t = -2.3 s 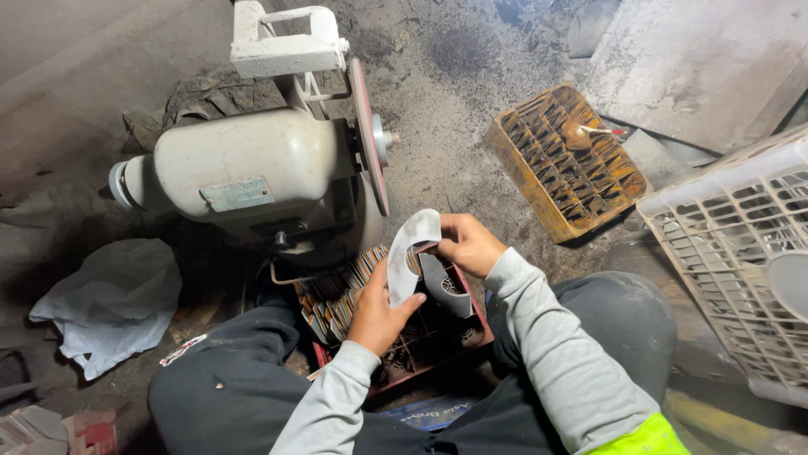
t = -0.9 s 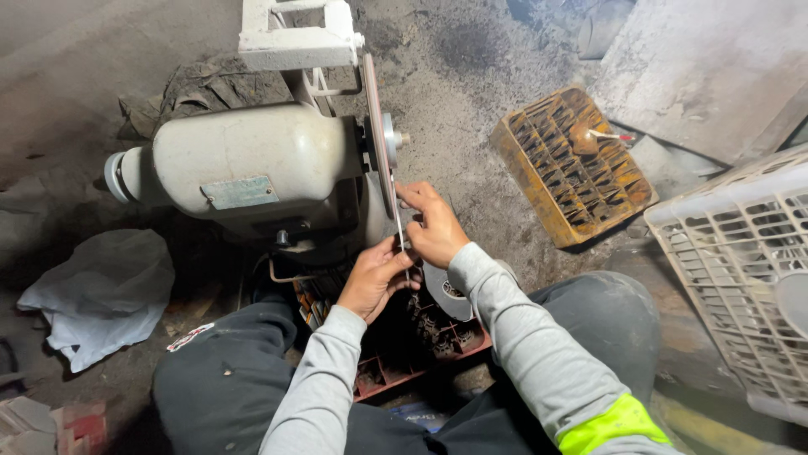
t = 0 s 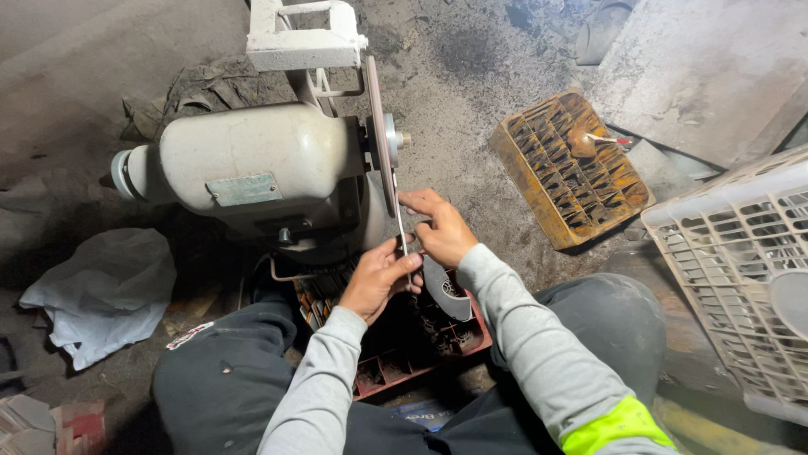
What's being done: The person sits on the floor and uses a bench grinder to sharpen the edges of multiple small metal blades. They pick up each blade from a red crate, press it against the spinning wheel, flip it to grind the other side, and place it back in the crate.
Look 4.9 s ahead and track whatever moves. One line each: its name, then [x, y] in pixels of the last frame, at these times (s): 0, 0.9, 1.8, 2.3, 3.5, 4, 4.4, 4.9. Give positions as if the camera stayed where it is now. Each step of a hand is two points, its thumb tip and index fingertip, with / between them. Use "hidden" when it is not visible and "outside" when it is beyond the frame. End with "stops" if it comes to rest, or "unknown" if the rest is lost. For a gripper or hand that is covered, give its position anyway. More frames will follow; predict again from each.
light grey curved blade: [401, 230] [410, 220] [411, 273] [424, 350] [429, 342] stops
orange and dark grey curved blade: [439, 292] [439, 292] [439, 292] [439, 292] [421, 230] [406, 216] [428, 244] [406, 214]
left hand: [415, 258]/[418, 239] [423, 277]/[421, 250] [405, 330]/[397, 298] [398, 327]/[382, 293] [424, 277]/[428, 265] [416, 270]/[421, 258] [406, 295]/[394, 263] [419, 279]/[421, 264]
right hand: [424, 225]/[399, 196] [422, 228]/[414, 206] [429, 291]/[415, 263] [420, 338]/[420, 323] [421, 228]/[416, 191] [420, 224]/[400, 192] [442, 250]/[425, 236] [416, 232]/[399, 193]

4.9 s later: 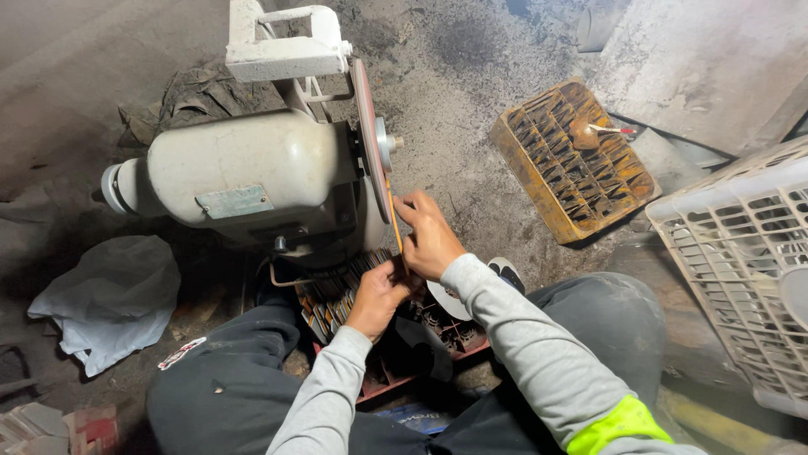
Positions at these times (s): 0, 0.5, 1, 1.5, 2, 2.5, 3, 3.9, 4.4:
orange and dark grey curved blade: [395, 225] [425, 265] [395, 211] [434, 262] [399, 204] [422, 280] [414, 232] [451, 276] [403, 214]
left hand: [416, 283]/[418, 268] [416, 305]/[406, 271] [401, 246]/[407, 242] [418, 308]/[399, 275] [401, 241]/[403, 241] [426, 325]/[421, 298] [417, 274]/[421, 265] [433, 321]/[407, 248] [418, 254]/[416, 238]
right hand: [411, 237]/[392, 198] [446, 254]/[425, 231] [410, 211]/[390, 176] [450, 259]/[426, 245] [410, 213]/[389, 175] [442, 285]/[409, 247] [425, 239]/[402, 195] [459, 254]/[447, 232] [416, 221]/[393, 184]

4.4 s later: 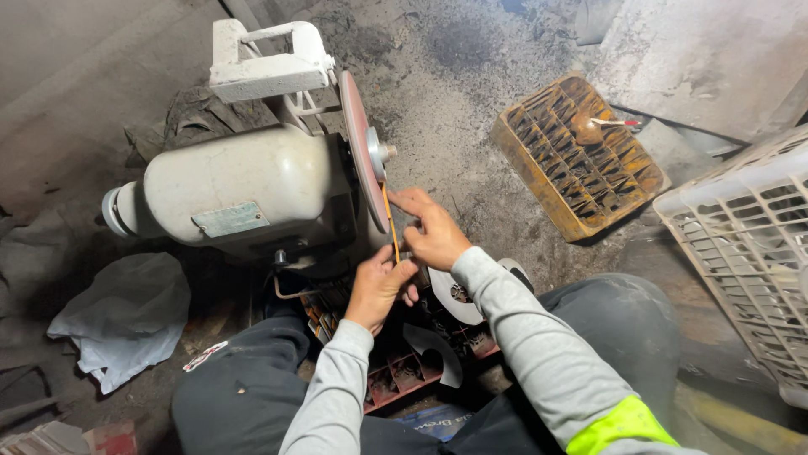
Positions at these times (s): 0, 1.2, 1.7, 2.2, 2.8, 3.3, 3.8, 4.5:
orange and dark grey curved blade: [391, 227] [390, 222] [399, 261] [400, 253] [420, 272] [396, 232] [394, 251] [391, 224]
left hand: [416, 264]/[414, 247] [409, 257]/[408, 241] [432, 316]/[423, 288] [426, 303]/[416, 275] [437, 332]/[440, 307] [415, 282]/[403, 251] [418, 313]/[417, 282] [404, 259]/[402, 237]
right hand: [412, 230]/[388, 194] [407, 221]/[384, 189] [426, 269]/[396, 240] [424, 258]/[398, 228] [427, 256]/[418, 254] [407, 228]/[393, 205] [422, 270]/[393, 238] [411, 225]/[387, 190]

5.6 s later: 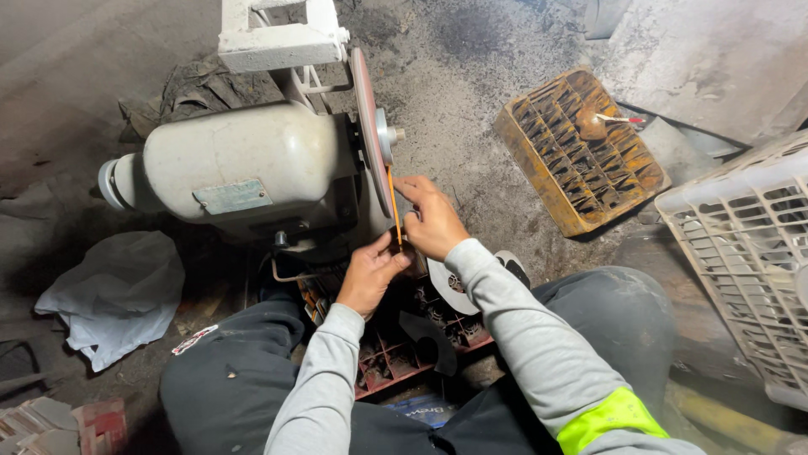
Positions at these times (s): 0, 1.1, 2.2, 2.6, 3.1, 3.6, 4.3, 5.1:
orange and dark grey curved blade: [395, 211] [399, 215] [426, 282] [403, 230] [397, 222] [402, 234] [404, 255] [405, 257]
left hand: [409, 257]/[409, 232] [414, 269]/[415, 243] [437, 321]/[408, 259] [428, 274]/[424, 258] [413, 271]/[418, 256] [423, 284]/[414, 250] [414, 306]/[385, 262] [423, 305]/[406, 262]
right hand: [415, 217]/[394, 185] [419, 228]/[397, 195] [454, 252]/[444, 231] [420, 219]/[405, 198] [418, 235]/[395, 199] [427, 236]/[404, 212] [440, 264]/[414, 247] [434, 270]/[401, 235]

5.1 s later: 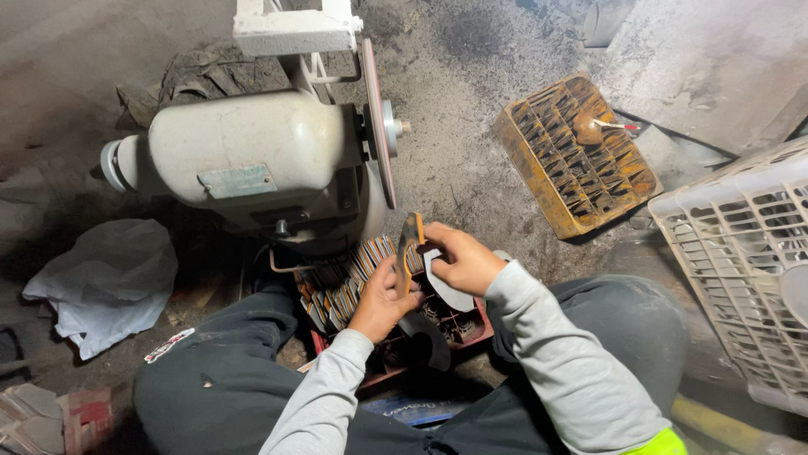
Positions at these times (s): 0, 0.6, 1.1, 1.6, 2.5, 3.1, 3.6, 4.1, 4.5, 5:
orange and dark grey curved blade: [407, 249] [398, 213] [397, 248] [397, 211] [415, 210] [401, 198] [419, 266] [403, 320] [429, 331] [429, 331]
light grey curved blade: [443, 287] [443, 287] [443, 287] [443, 287] [443, 287] [443, 287] [443, 287] [443, 287] [433, 272] [427, 309]
left hand: [422, 297]/[406, 255] [417, 264]/[415, 237] [405, 291]/[377, 245] [414, 255]/[414, 229] [427, 269]/[423, 250] [412, 244]/[420, 229] [423, 326]/[409, 300] [404, 319]/[390, 300] [402, 316]/[392, 292] [425, 304]/[434, 293]
right hand: [435, 261]/[404, 226] [413, 225]/[397, 191] [450, 255]/[417, 233] [419, 222]/[398, 189] [421, 229]/[423, 215] [419, 216]/[400, 182] [430, 273]/[421, 257] [428, 326]/[431, 314] [449, 297]/[452, 283] [461, 258]/[448, 247]

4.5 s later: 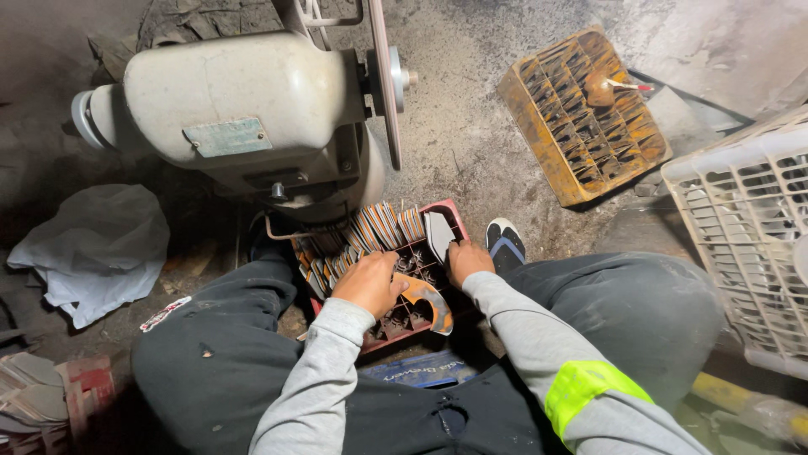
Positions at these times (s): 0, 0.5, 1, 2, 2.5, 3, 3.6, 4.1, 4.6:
light grey curved blade: [441, 238] [485, 307] [457, 132] [457, 148] [493, 150] [469, 143] [509, 141] [558, 178] [564, 179]
left hand: [406, 283]/[395, 259] [431, 271]/[439, 259] [423, 213]/[425, 205] [422, 220]/[424, 207] [426, 236]/[426, 224] [423, 221]/[423, 199] [421, 229]/[423, 222] [448, 258]/[427, 230] [449, 264]/[431, 196]
right hand: [452, 265]/[454, 250] [470, 222]/[456, 211] [417, 173]/[405, 133] [429, 180]/[406, 139] [432, 199]/[408, 154] [429, 182]/[408, 140] [429, 192]/[408, 146] [444, 231]/[432, 192] [460, 187]/[454, 170]

